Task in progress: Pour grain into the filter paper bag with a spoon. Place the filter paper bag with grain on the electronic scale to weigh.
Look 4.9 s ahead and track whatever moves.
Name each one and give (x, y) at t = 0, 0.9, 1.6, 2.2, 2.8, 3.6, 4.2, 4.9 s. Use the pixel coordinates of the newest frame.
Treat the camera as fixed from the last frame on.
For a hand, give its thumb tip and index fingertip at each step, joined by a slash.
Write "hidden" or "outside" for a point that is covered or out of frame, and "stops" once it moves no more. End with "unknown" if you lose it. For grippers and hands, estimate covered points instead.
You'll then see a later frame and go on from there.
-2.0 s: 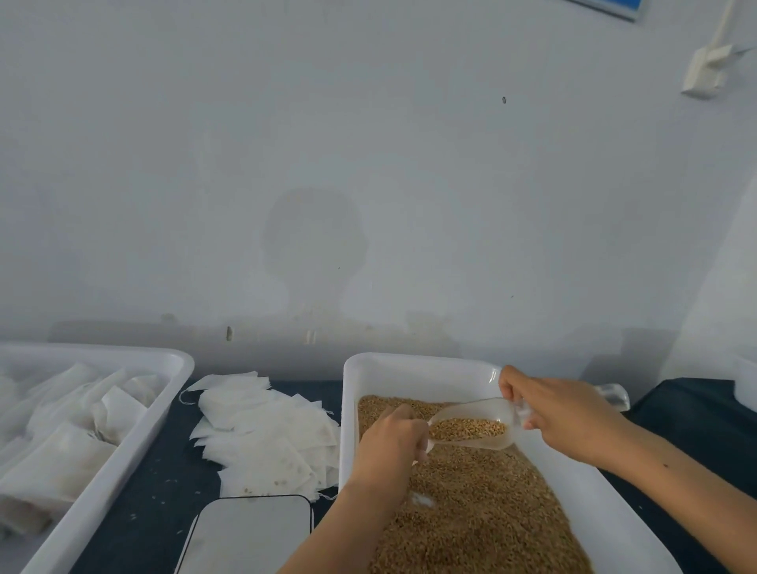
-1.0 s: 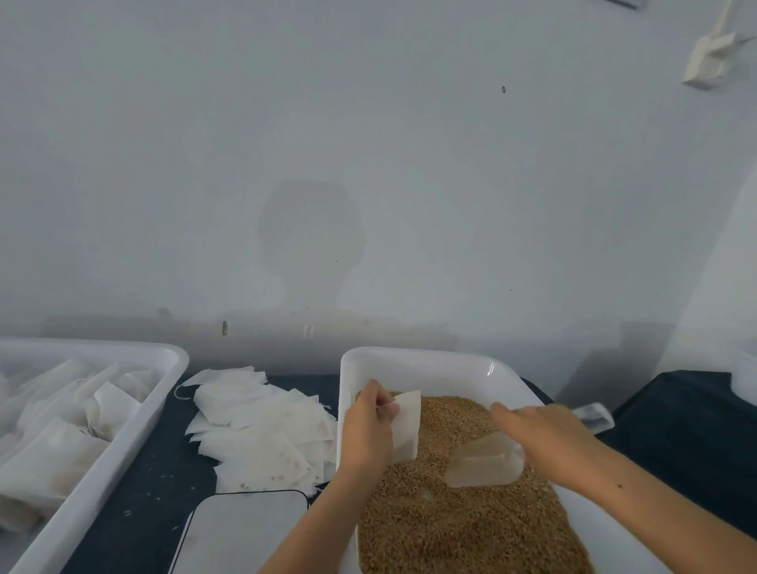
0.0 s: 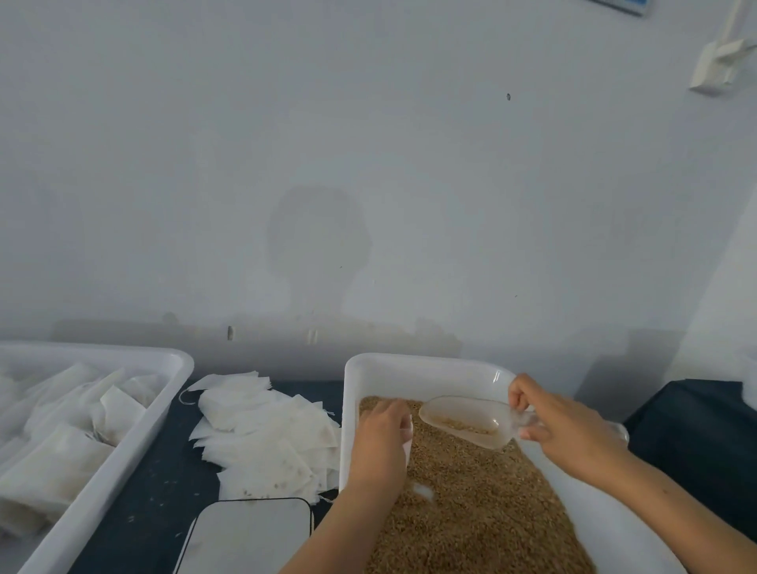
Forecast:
clear plastic scoop: (497, 423) (484, 397) (468, 478) (485, 492) stops
white filter paper bag: (407, 445) (416, 455) (431, 438) (362, 423) (246, 515) (257, 531) (257, 531) (253, 538)
left hand: (395, 427)/(407, 434) (400, 440)/(415, 442) (416, 404)/(421, 414) (343, 371)/(346, 379) (244, 499)/(228, 516) (170, 508)/(180, 499) (166, 520)/(179, 509) (265, 483)/(256, 481)
right hand: (522, 424)/(511, 410) (549, 398)/(481, 368) (472, 473)/(459, 432) (370, 414)/(356, 424) (272, 482)/(268, 517) (304, 516)/(303, 485) (302, 519)/(297, 489) (275, 491)/(277, 456)

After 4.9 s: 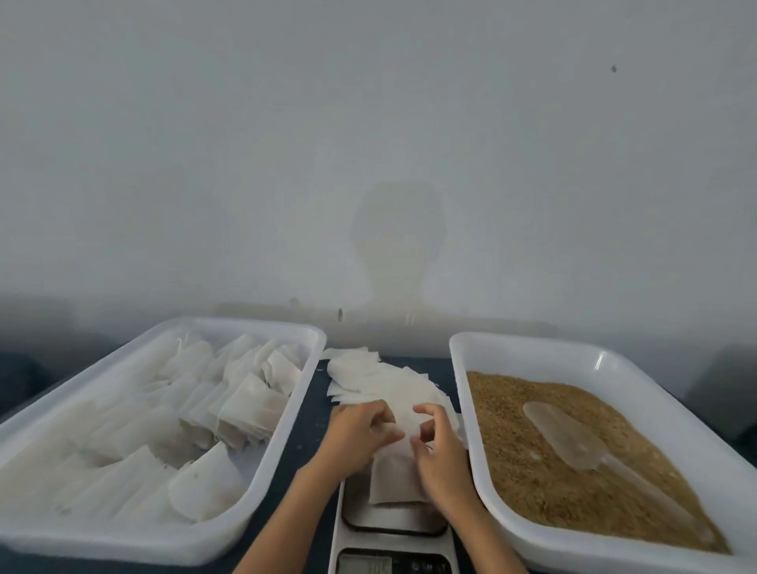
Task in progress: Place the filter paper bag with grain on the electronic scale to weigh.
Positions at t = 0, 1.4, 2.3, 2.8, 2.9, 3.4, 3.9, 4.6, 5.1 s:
white filter paper bag: (397, 467) (586, 409) (585, 412) (568, 444) (579, 432) (489, 394) (399, 465) (395, 456) (395, 456)
left hand: (403, 427)/(395, 425) (554, 395)/(545, 404) (552, 398)/(547, 408) (569, 411)/(571, 413) (568, 400)/(572, 388) (467, 371)/(461, 375) (385, 444)/(376, 453) (354, 425)/(352, 418) (327, 437)/(331, 429)
right hand: (409, 435)/(409, 408) (599, 413)/(599, 399) (599, 417)/(599, 402) (560, 424)/(566, 420) (568, 409)/(577, 418) (492, 370)/(492, 365) (417, 442)/(404, 439) (428, 435)/(418, 423) (435, 448)/(430, 428)

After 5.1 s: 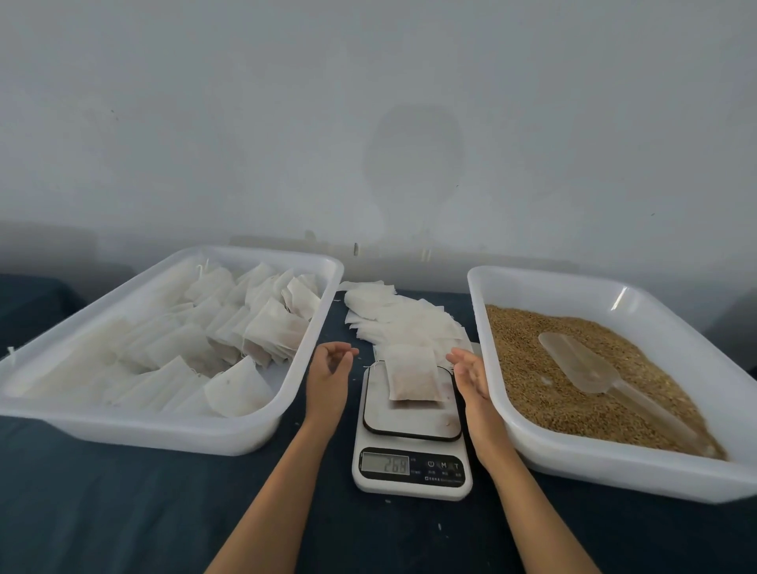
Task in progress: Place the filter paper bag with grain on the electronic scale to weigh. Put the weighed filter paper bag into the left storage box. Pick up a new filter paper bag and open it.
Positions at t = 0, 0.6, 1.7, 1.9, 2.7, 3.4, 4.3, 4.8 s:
white filter paper bag: (413, 374) (413, 374) (230, 295) (215, 336) (218, 344) hidden hidden hidden
white filter paper bag: hidden hidden hidden hidden hidden (393, 349) (486, 274) (571, 337)
left hand: (348, 356)/(351, 349) (386, 353)/(378, 346) (228, 309)/(212, 306) (206, 343)/(197, 339) (216, 276)/(212, 266) (310, 291)/(311, 288) (426, 282)/(432, 282) (566, 336)/(545, 320)
right hand: (452, 367)/(447, 351) (443, 371)/(438, 353) (256, 287)/(242, 277) (242, 322)/(241, 303) (355, 266)/(338, 261) (392, 351)/(401, 340) (500, 255)/(496, 256) (586, 312)/(570, 314)

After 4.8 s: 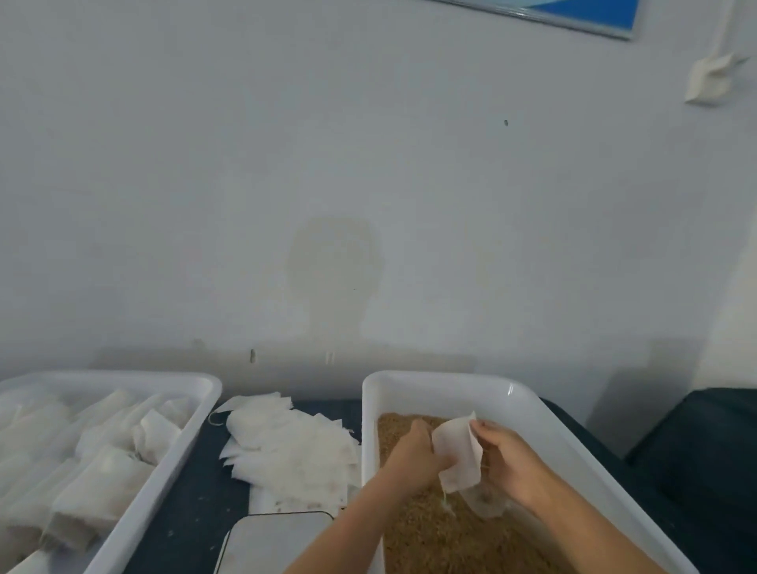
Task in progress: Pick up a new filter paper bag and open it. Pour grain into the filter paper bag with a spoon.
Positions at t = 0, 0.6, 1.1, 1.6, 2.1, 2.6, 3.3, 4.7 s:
clear plastic scoop: (494, 503) (494, 503) (494, 503) (494, 503) (494, 503) (494, 503) (494, 503) (480, 537)
white filter paper bag: (458, 454) (456, 479) (448, 463) (452, 464) (447, 457) (444, 455) (441, 468) (429, 446)
left hand: (452, 455)/(434, 436) (454, 449)/(444, 451) (448, 424)/(460, 443) (455, 437)/(454, 450) (447, 442)/(447, 449) (431, 444)/(424, 448) (442, 438)/(439, 435) (410, 441)/(426, 423)
right hand: (469, 425)/(455, 428) (434, 434)/(444, 454) (447, 431)/(437, 444) (448, 429)/(443, 443) (443, 421)/(440, 446) (455, 443)/(457, 458) (474, 437)/(477, 447) (477, 541)/(469, 527)

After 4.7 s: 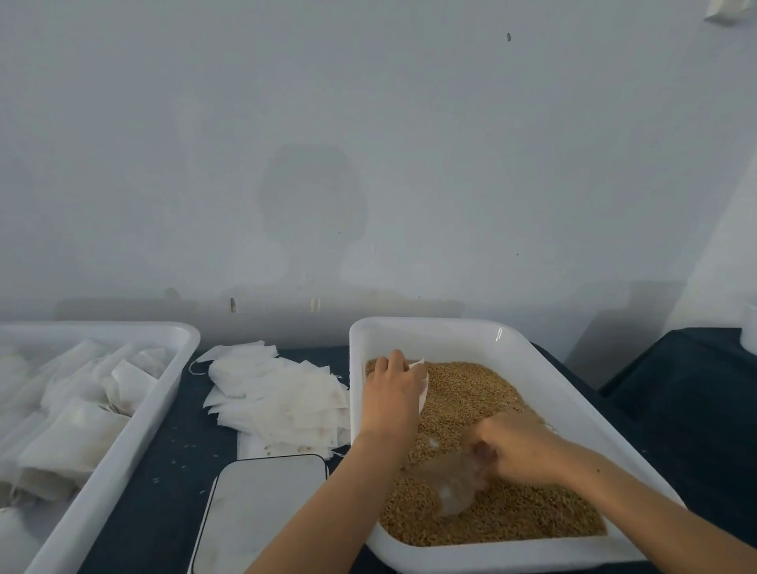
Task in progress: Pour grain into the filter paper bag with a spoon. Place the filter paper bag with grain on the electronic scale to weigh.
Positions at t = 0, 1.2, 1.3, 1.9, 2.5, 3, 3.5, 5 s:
clear plastic scoop: (471, 471) (506, 378) (504, 376) (523, 424) (483, 459) (476, 469) stops
white filter paper bag: (421, 388) (429, 425) (432, 426) (417, 405) (418, 373) (341, 390) (268, 483) (278, 482)
left hand: (402, 384)/(418, 366) (435, 411)/(434, 408) (435, 409)/(434, 409) (412, 370)/(412, 376) (404, 350)/(402, 355) (333, 352)/(321, 342) (270, 461)/(229, 488) (272, 439)/(279, 434)
right hand: (467, 474)/(459, 462) (517, 381)/(530, 377) (518, 374)/(529, 370) (535, 410)/(524, 408) (478, 455)/(479, 448) (341, 377)/(333, 378) (281, 453)/(289, 489) (279, 466)/(291, 426)

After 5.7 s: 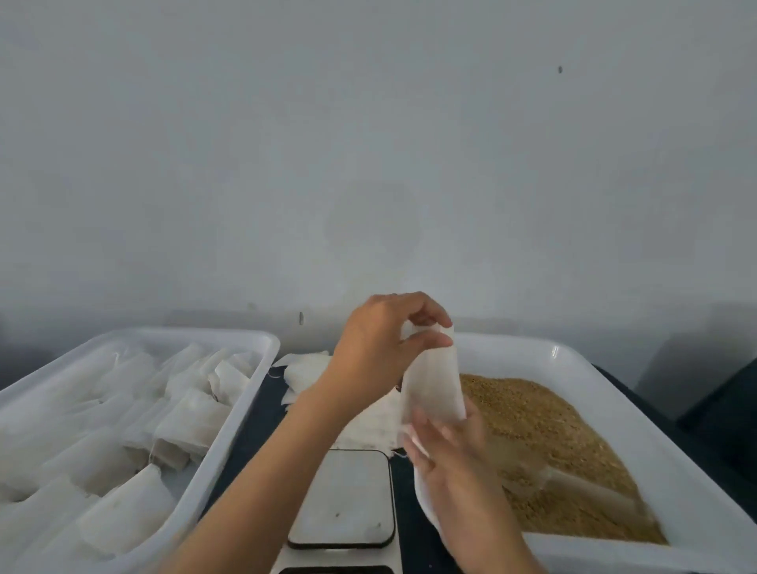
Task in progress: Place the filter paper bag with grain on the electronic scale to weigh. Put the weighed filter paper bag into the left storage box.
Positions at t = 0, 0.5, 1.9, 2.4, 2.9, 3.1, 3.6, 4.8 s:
white filter paper bag: (433, 381) (546, 414) (478, 399) (345, 451) (351, 468) (351, 468) (351, 468) (183, 391)
left hand: (448, 334)/(448, 324) (511, 403)/(499, 389) (451, 389)/(447, 386) (336, 429)/(324, 443) (297, 435)/(294, 428) (281, 443)/(281, 438) (281, 451)/(284, 444) (187, 388)/(160, 397)
right hand: (410, 420)/(432, 384) (559, 420)/(562, 403) (487, 379)/(483, 380) (357, 421)/(362, 435) (374, 450)/(375, 429) (382, 450)/(386, 428) (381, 452)/(382, 429) (200, 361)/(187, 341)

